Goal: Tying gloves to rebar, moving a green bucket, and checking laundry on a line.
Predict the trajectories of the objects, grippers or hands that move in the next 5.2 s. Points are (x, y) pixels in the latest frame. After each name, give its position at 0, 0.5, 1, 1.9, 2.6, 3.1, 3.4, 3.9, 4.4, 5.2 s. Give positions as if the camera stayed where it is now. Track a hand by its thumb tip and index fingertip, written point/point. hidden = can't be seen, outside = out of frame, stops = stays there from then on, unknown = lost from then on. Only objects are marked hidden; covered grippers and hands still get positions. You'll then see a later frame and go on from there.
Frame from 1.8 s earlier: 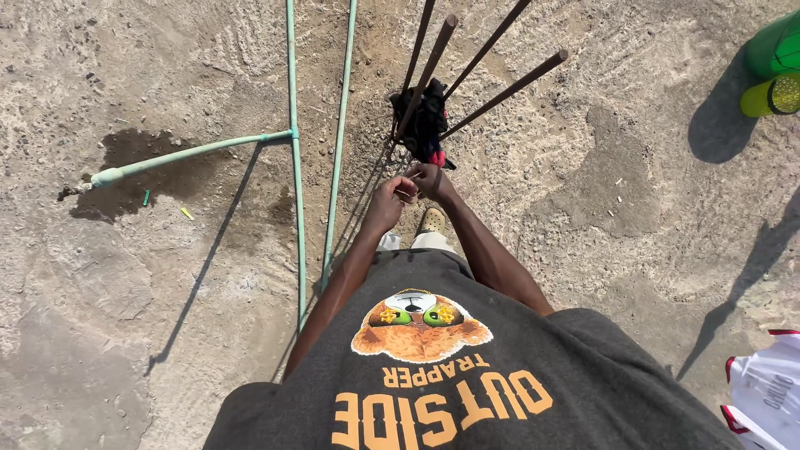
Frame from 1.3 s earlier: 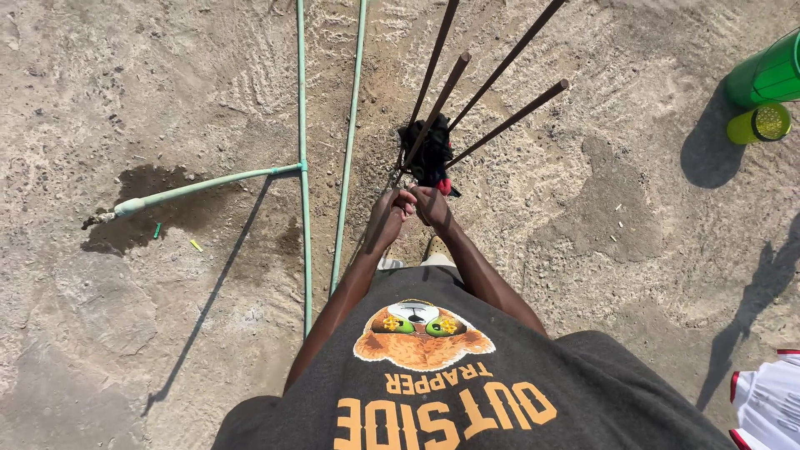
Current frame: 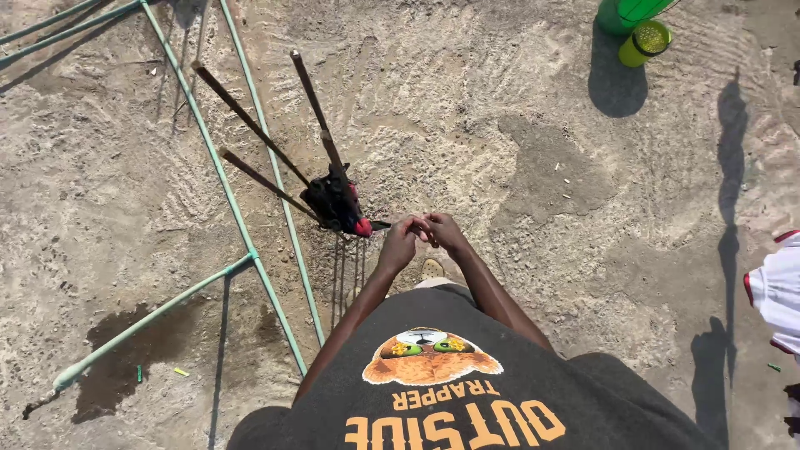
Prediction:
green plastic bucket: (630, 11) (630, 11) (630, 11) (630, 11) (630, 11) (632, 6) outside outside outside outside
left hand: (411, 236)/(425, 229) (518, 193)/(539, 190) (591, 93)/(604, 99) outside outside outside outside outside outside outside
right hand: (418, 217)/(419, 227) (531, 192)/(526, 198) (589, 123)/(582, 127) outside outside outside outside outside outside outside

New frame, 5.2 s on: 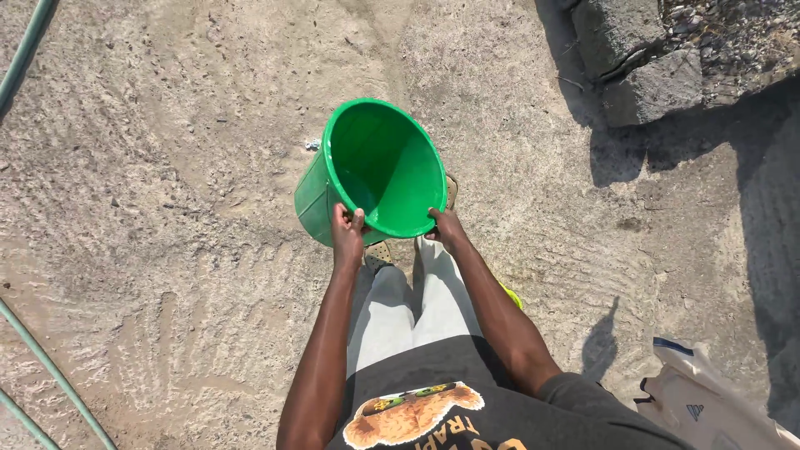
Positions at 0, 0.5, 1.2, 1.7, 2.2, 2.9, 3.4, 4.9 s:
green plastic bucket: (372, 170) (430, 39) outside outside outside outside outside outside
left hand: (361, 209)/(357, 210) (474, 12)/(468, 17) outside outside outside outside outside outside
right hand: (430, 210)/(425, 217) (513, 61)/(513, 54) outside outside outside outside outside outside

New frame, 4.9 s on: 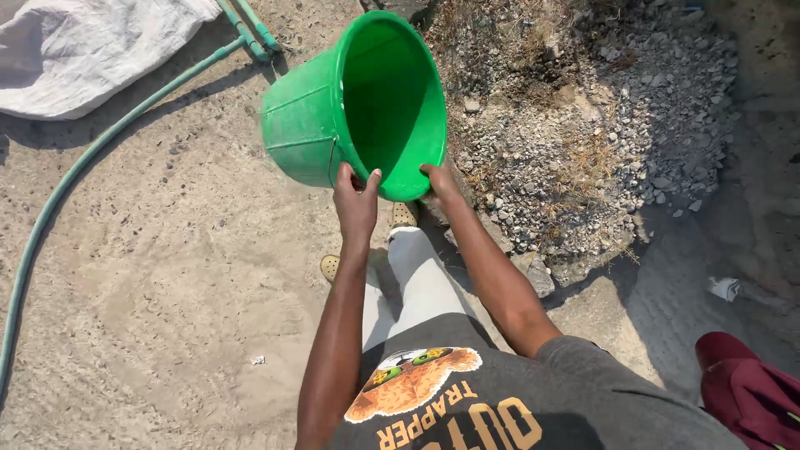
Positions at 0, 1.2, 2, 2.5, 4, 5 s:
green plastic bucket: (359, 106) outside outside outside outside outside
left hand: (379, 170)/(364, 173) (81, 446)/(106, 420) outside outside outside outside
right hand: (423, 165)/(425, 157) (78, 363)/(75, 341) outside outside outside outside

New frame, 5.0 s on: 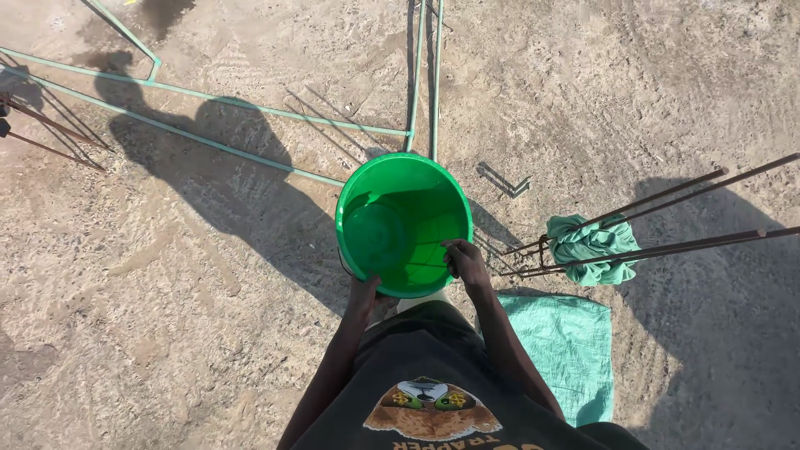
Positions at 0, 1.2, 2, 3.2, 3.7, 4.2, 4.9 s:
green plastic bucket: (404, 225) (384, 16) outside outside outside outside outside
left hand: (379, 276)/(380, 267) (367, 89)/(359, 93) (292, 9)/(290, 11) outside outside outside outside
right hand: (451, 244)/(443, 245) (435, 67)/(428, 75) outside outside outside outside outside

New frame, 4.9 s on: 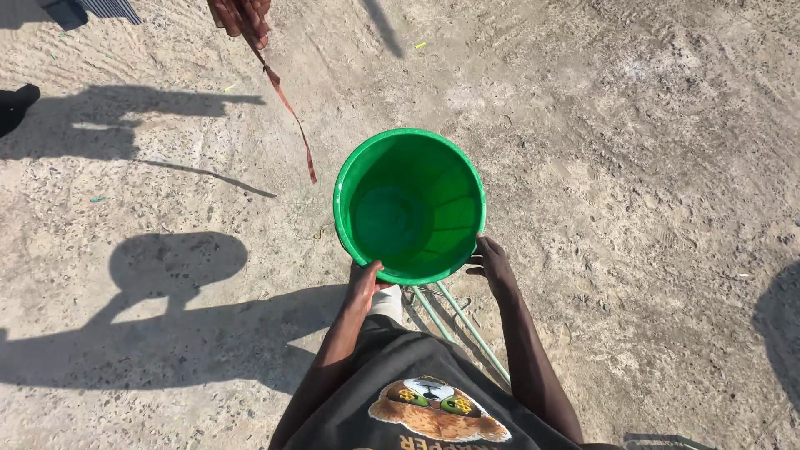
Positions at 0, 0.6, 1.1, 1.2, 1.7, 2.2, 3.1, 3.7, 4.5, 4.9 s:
green plastic bucket: (409, 206) (491, 79) (569, 79) (575, 88) (581, 138) (575, 161) (626, 47) (626, 47) hidden hidden
left hand: (380, 264)/(377, 255) (446, 121)/(444, 115) (526, 103)/(519, 101) (535, 109)/(526, 106) (546, 147)/(541, 145) (533, 139)/(535, 137) (550, 12)/(554, 8) outside outside outside
right hand: (478, 234)/(466, 239) (521, 142)/(516, 146) (580, 128)/(575, 134) (585, 132)/(580, 137) (587, 167)/(585, 169) (569, 183)/(577, 191) outside outside outside outside

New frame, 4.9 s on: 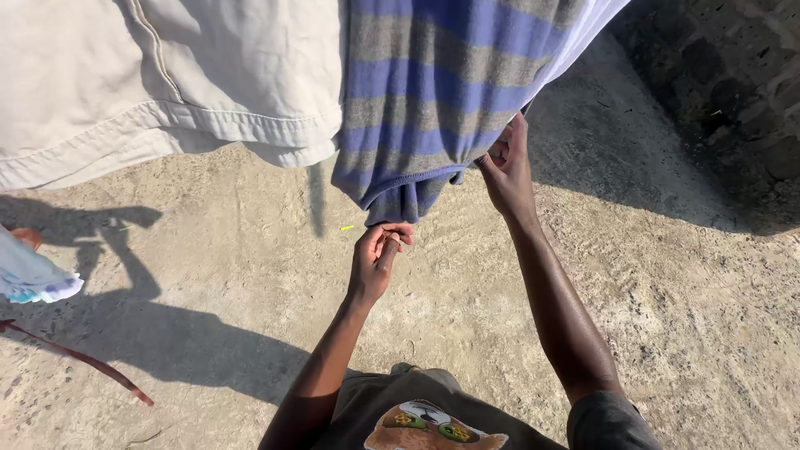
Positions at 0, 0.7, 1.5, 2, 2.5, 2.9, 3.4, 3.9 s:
left hand: (396, 234)/(407, 230) (329, 297)/(344, 302) (333, 318)/(340, 314) (310, 312)/(325, 319) (285, 335)/(299, 322) (270, 373)/(286, 340) (284, 412)/(297, 382) outside/(285, 447)
right hand: (468, 148)/(509, 106) (390, 284)/(382, 306) (377, 323)/(373, 333) (363, 330)/(358, 334) (334, 338)/(330, 343) (321, 353)/(319, 358) (340, 387)/(338, 393) (329, 429)/(328, 435)

